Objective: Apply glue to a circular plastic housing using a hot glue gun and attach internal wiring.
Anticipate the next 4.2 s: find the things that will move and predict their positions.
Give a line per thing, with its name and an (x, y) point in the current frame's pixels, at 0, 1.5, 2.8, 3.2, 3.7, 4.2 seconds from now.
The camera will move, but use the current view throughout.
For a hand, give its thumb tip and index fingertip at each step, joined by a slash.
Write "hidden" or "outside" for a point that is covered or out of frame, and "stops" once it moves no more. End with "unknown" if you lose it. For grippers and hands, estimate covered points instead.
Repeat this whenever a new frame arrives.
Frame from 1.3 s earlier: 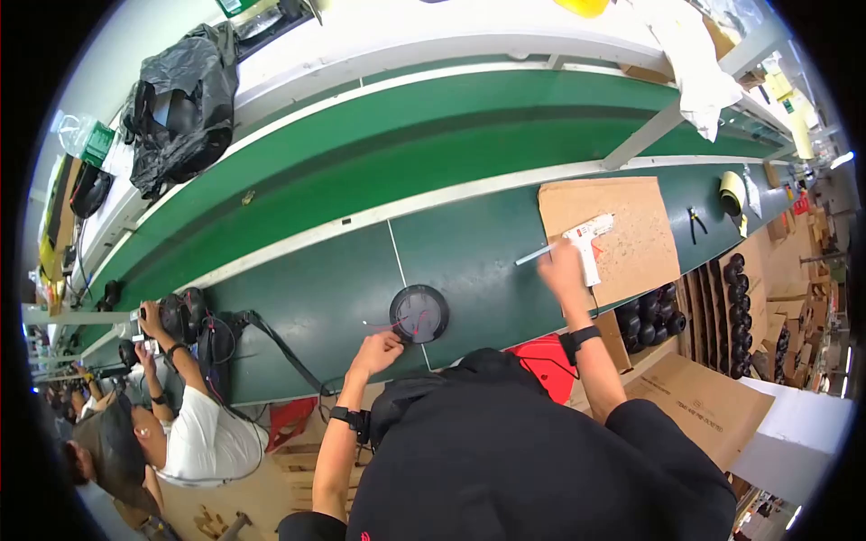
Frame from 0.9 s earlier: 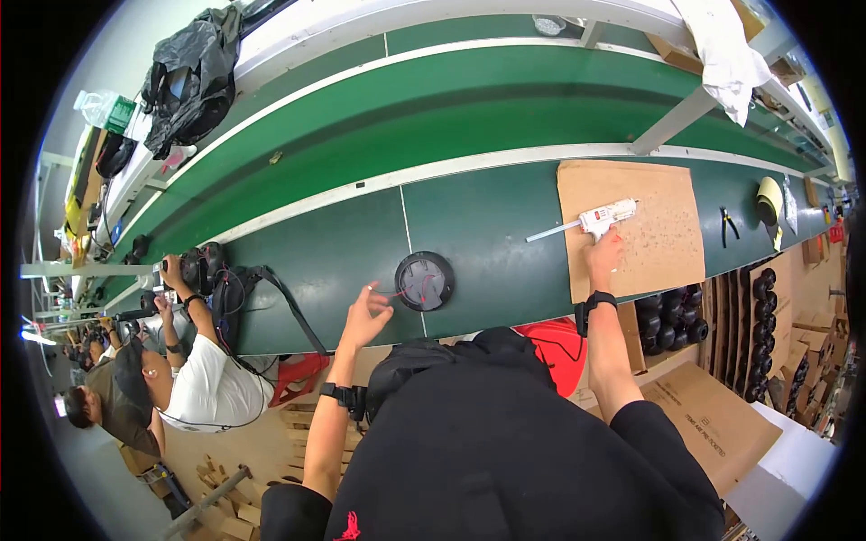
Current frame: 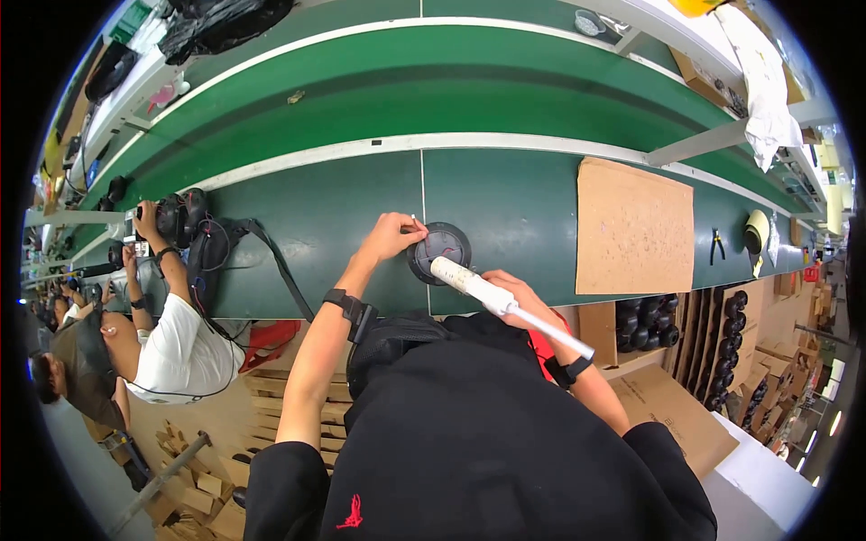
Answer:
white hot glue gun: (474, 285) (462, 298) (466, 300) (461, 312) (451, 321) (445, 308)
round black housing with red wires: (440, 253) (447, 256) (446, 255) (444, 258) (433, 272) (433, 272)
left hand: (424, 233)/(425, 230) (432, 240)/(433, 235) (407, 261)/(418, 252) (422, 240)/(434, 230) (426, 268)/(428, 261) (433, 247)/(431, 247)
right hand: (489, 306)/(483, 287) (478, 319)/(482, 307) (483, 326)/(484, 312) (475, 334)/(478, 316) (467, 343)/(469, 326) (459, 329)/(464, 311)

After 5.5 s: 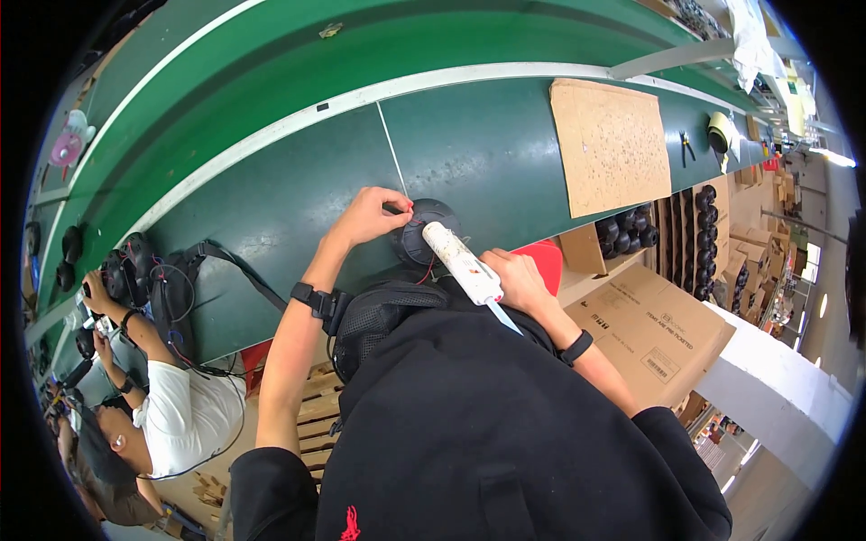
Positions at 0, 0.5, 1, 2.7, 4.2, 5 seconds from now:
white hot glue gun: (463, 264) (467, 262) (521, 241) (527, 189) (519, 172) (499, 154)
round black housing with red wires: (428, 233) (425, 232) (434, 230) (377, 513) hidden (374, 520)
left hand: (409, 215)/(406, 215) (401, 213)/(404, 206) (403, 236)/(400, 200) (380, 471)/(382, 476) (317, 302)/(267, 312) (332, 293)/(272, 306)
right hand: (482, 281)/(486, 267) (485, 288)/(486, 269) (523, 271)/(524, 257) (466, 177)/(477, 164) (530, 219)/(545, 200) (516, 196)/(527, 181)

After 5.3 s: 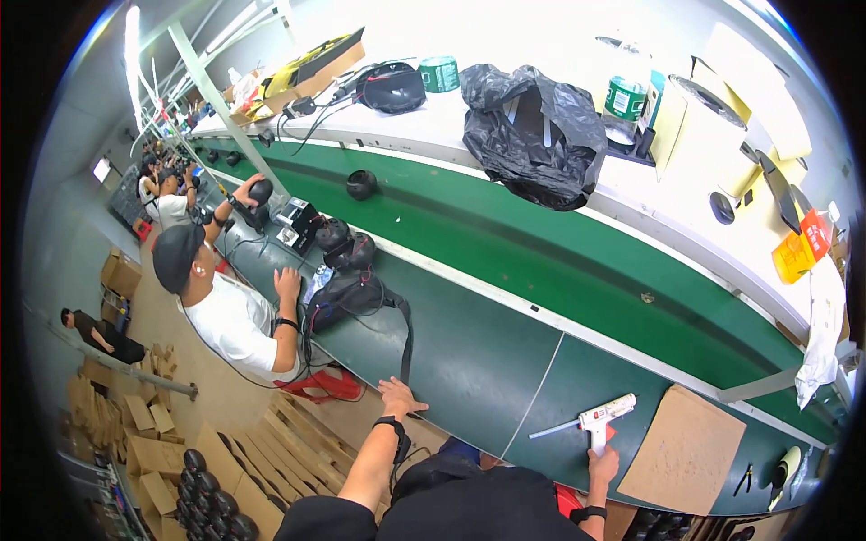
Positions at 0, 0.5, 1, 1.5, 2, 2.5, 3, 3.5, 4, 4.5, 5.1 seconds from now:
white hot glue gun: (604, 417) (605, 421) (604, 422) (604, 422) (604, 422) (607, 421) (617, 429) (591, 428) (511, 446) (491, 439) (490, 437)
round black housing with red wires: (361, 184) (361, 184) (342, 193) (392, 239) (484, 324) (469, 391) (460, 400) (467, 389) (481, 396) (476, 392) (470, 389)
left hand: (423, 409)/(393, 378) (447, 265)/(440, 263) (381, 202)/(371, 199) (398, 238)/(385, 231) (463, 327)/(478, 335) (460, 395)/(463, 363) (480, 390)/(479, 369) (472, 393)/(479, 384) (473, 408)/(475, 402) (481, 391)/(483, 387) (482, 393)/(482, 390)
right hand: (590, 453)/(607, 447) (593, 467)/(613, 456) (565, 526)/(573, 522) (564, 528)/(567, 527) (586, 476)/(618, 465) (595, 451)/(618, 430) (606, 435)/(620, 424) (568, 454)/(580, 440) (515, 471)/(521, 455) (502, 463)/(507, 451) (502, 461)/(509, 452)

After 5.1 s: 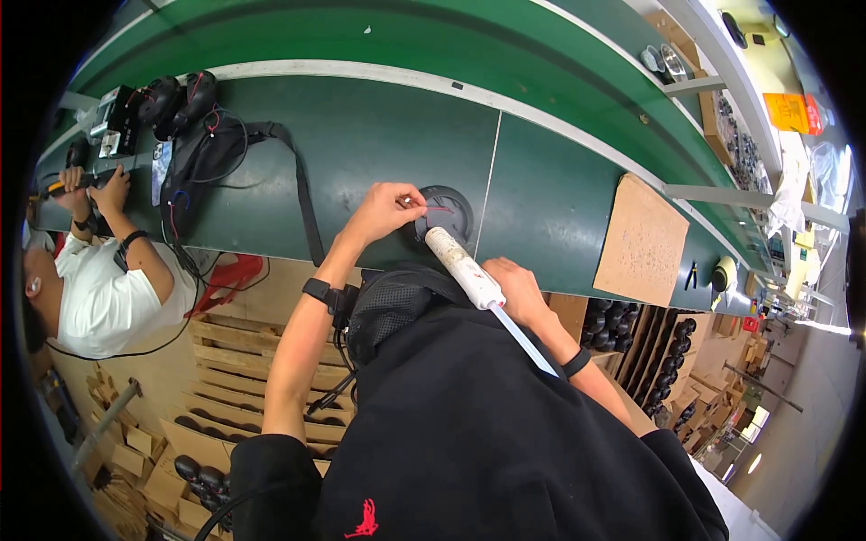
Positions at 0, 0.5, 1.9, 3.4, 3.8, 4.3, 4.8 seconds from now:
white hot glue gun: (465, 269) (468, 270) (478, 263) (477, 252) (487, 248) (487, 247) (553, 232)
left hand: (422, 210)/(420, 206) (407, 220)/(407, 218) (441, 208)/(438, 202) (429, 207)/(434, 203) (428, 205)/(431, 199) (393, 205)/(407, 192) (425, 256)/(418, 182)
right hand: (483, 292)/(487, 277) (485, 291)/(490, 280) (490, 291)/(492, 268) (492, 285)/(497, 273) (495, 274)/(501, 270) (497, 269)/(502, 268) (549, 256)/(547, 250)

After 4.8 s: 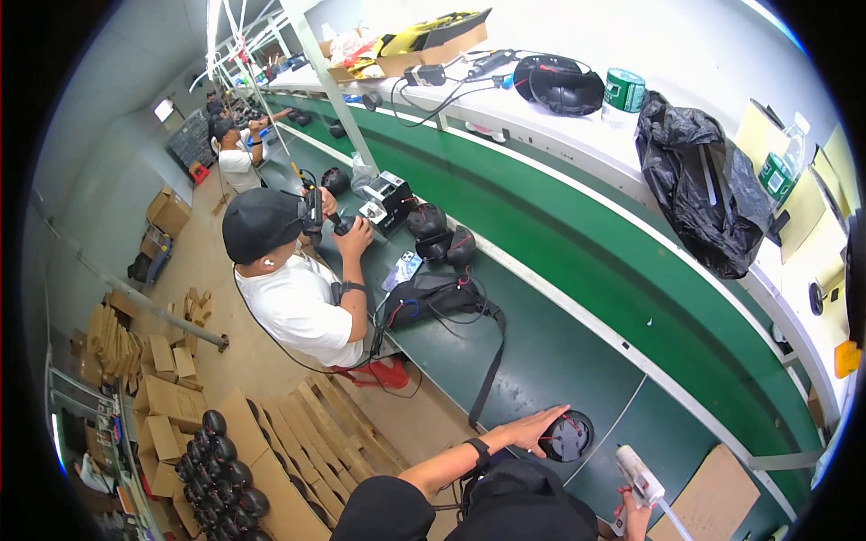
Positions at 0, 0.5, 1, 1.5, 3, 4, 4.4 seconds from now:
white hot glue gun: (640, 477) (686, 474) (673, 478) stops
round black housing with red wires: (566, 436) (554, 437) (370, 511) outside (270, 531) stops
left hand: (543, 456)/(570, 403) (544, 459)/(537, 405) (397, 509)/(360, 502) (328, 540)/outside (317, 534)/(308, 534) (498, 426)/(488, 379) (505, 437)/(500, 385)
right hand: (627, 496)/(629, 491) (679, 483)/(686, 477) (666, 474)/(674, 467) (624, 484)/(631, 479) (581, 504)/(579, 505) (619, 486)/(609, 506) (627, 492)/(611, 508)

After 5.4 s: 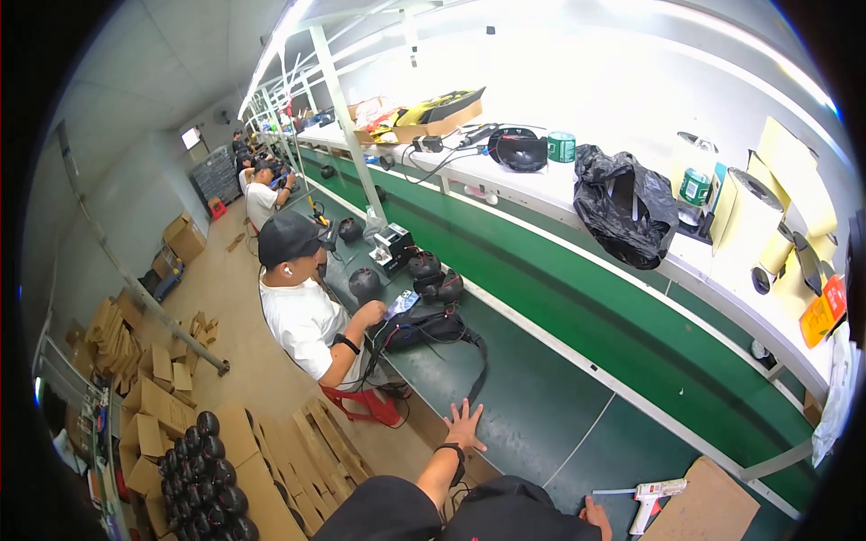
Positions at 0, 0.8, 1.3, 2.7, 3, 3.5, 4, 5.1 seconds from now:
left hand: (483, 451)/(483, 404) (489, 463)/(478, 417) (490, 460)/(477, 418) (489, 461)/(476, 418) (489, 460)/(476, 417) (490, 460)/(477, 418) (491, 459)/(477, 419) (480, 457)/(467, 417)
right hand: (586, 511)/(584, 510) (588, 496)/(577, 518) (589, 497)/(577, 520) (587, 498)/(576, 521) (587, 498)/(577, 521) (588, 497)/(577, 521) (589, 498)/(577, 521) (639, 521)/(655, 518)

